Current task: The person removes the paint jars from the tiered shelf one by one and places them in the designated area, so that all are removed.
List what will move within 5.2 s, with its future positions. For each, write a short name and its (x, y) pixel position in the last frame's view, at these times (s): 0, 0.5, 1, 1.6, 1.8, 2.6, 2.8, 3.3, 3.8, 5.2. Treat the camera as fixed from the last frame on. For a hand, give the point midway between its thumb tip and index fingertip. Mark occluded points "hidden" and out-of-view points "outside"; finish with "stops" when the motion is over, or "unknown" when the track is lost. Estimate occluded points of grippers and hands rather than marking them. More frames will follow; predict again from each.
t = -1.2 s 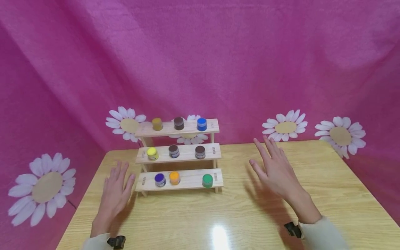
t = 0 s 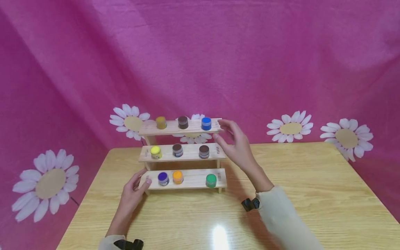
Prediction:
blue paint jar: (206, 124) (206, 124) (206, 124) (221, 125) (228, 130) (242, 148) (242, 151) (242, 155) (242, 156) hidden
right hand: (218, 128) (210, 119) (207, 122) (221, 123) (228, 128) (241, 145) (242, 148) (242, 152) (242, 152) (213, 131)

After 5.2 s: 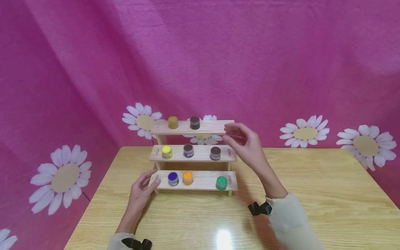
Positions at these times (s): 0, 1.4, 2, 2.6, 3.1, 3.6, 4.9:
dark brown paint jar: (195, 122) (195, 123) (200, 125) (222, 131) (243, 142) (263, 145) (271, 161)
right hand: (226, 132) (197, 121) (202, 123) (223, 130) (243, 139) (263, 143) (270, 157)

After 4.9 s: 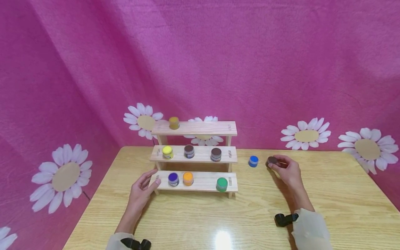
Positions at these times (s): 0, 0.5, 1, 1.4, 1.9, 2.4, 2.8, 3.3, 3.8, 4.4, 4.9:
ochre paint jar: (174, 123) (174, 123) (174, 123) (174, 123) (174, 123) (174, 123) (174, 123) (174, 123) (174, 123) (177, 125) (193, 127)
right hand: (271, 158) (270, 159) (273, 151) (268, 145) (250, 139) (220, 129) (194, 123) (177, 119) (177, 120) (180, 123) (195, 126)

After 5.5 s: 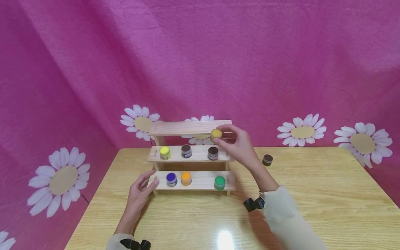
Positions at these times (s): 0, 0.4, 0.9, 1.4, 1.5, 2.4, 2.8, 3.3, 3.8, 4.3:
ochre paint jar: (216, 135) (236, 142) (257, 145) (277, 149) (279, 150) (286, 161) stops
right hand: (217, 135) (236, 141) (257, 144) (276, 146) (279, 147) (284, 157) (286, 158) (289, 149) (273, 144) (250, 149)

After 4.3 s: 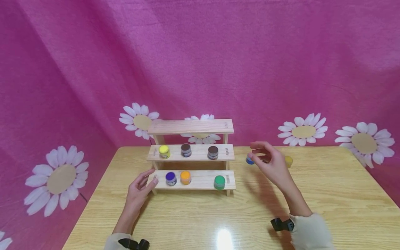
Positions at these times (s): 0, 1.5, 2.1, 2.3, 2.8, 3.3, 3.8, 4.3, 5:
brown paint jar with label: (213, 153) (213, 152) (223, 156) (231, 157) (244, 163) (249, 169) (251, 175) stops
right hand: (250, 149) (214, 151) (224, 154) (231, 155) (244, 160) (249, 167) (251, 172) (254, 173) (254, 164)

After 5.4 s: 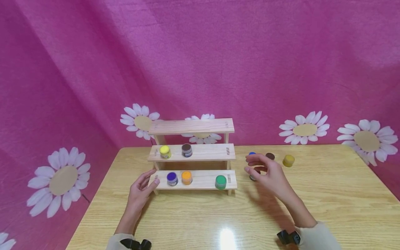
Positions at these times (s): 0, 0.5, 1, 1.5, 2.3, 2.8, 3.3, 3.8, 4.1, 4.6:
brown paint jar with label: (187, 151) (187, 151) (187, 151) (187, 151) (188, 150) (194, 152) (210, 156) (233, 161) (244, 163) (260, 162)
right hand: (247, 162) (230, 159) (210, 152) (194, 146) (189, 147) (196, 148) (211, 153) (234, 158) (244, 160) (259, 160)

